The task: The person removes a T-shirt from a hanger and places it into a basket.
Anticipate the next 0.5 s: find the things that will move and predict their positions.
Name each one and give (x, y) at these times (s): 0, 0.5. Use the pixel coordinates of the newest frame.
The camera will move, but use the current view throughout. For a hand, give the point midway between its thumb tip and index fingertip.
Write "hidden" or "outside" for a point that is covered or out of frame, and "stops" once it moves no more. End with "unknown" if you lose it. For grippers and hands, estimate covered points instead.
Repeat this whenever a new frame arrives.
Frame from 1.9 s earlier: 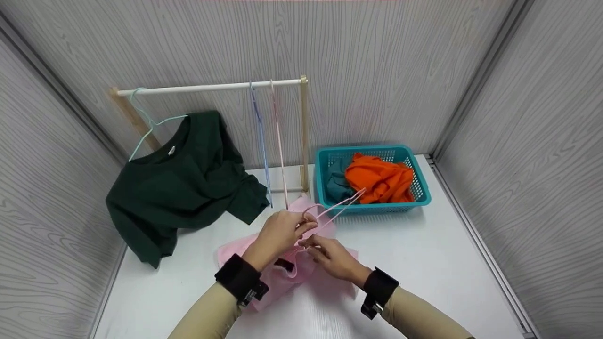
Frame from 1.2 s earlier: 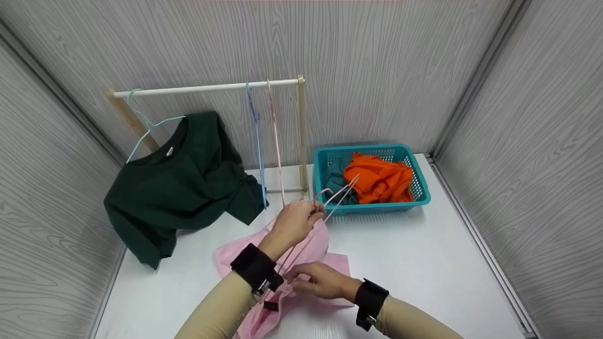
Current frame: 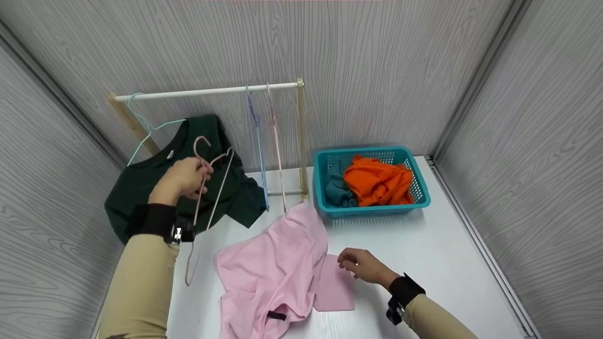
pink hanger: (207, 193) (231, 158)
left hand: (207, 167) (223, 117)

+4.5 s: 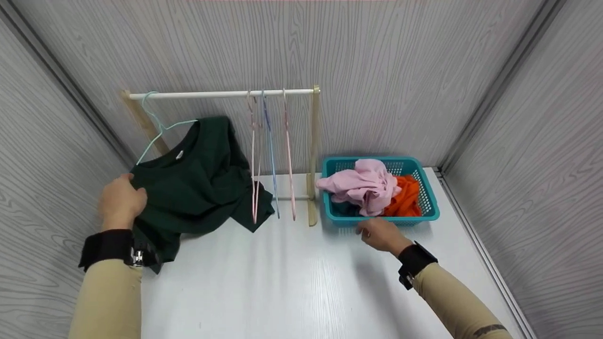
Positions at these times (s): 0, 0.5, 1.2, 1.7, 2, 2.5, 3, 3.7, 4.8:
dark green T-shirt: (190, 190) (196, 189) (195, 183) (192, 212) (203, 227) (240, 235) (269, 249) (290, 257) (290, 266)
mint green hanger: (165, 132) (170, 133) (166, 116) (178, 174) (196, 219) (233, 237) (272, 239) (290, 247) (321, 236)
left hand: (134, 178) (141, 171) (138, 152) (139, 204) (151, 234) (184, 241) (228, 246) (285, 245) (315, 231)
right hand: (355, 231) (358, 261) (355, 265) (352, 270) (346, 267) (312, 240) (321, 243) (343, 247) (315, 266)

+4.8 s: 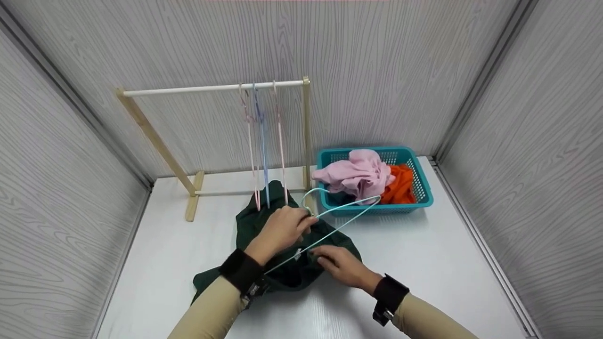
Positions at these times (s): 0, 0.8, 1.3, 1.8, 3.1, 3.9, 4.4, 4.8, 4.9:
dark green T-shirt: (287, 254) (281, 266) (277, 262) (277, 262) (277, 262) (278, 263) (285, 267) (309, 265) (323, 260)
mint green hanger: (316, 224) (276, 249) (216, 213) (210, 131) (233, 133) (227, 140) stops
left hand: (309, 219) (265, 241) (207, 207) (203, 126) (220, 125) (203, 235) (229, 239) (232, 240) (233, 240)
right hand: (311, 253) (340, 261) (338, 261) (337, 263) (328, 255) (282, 272) (305, 268) (331, 238) (339, 228)

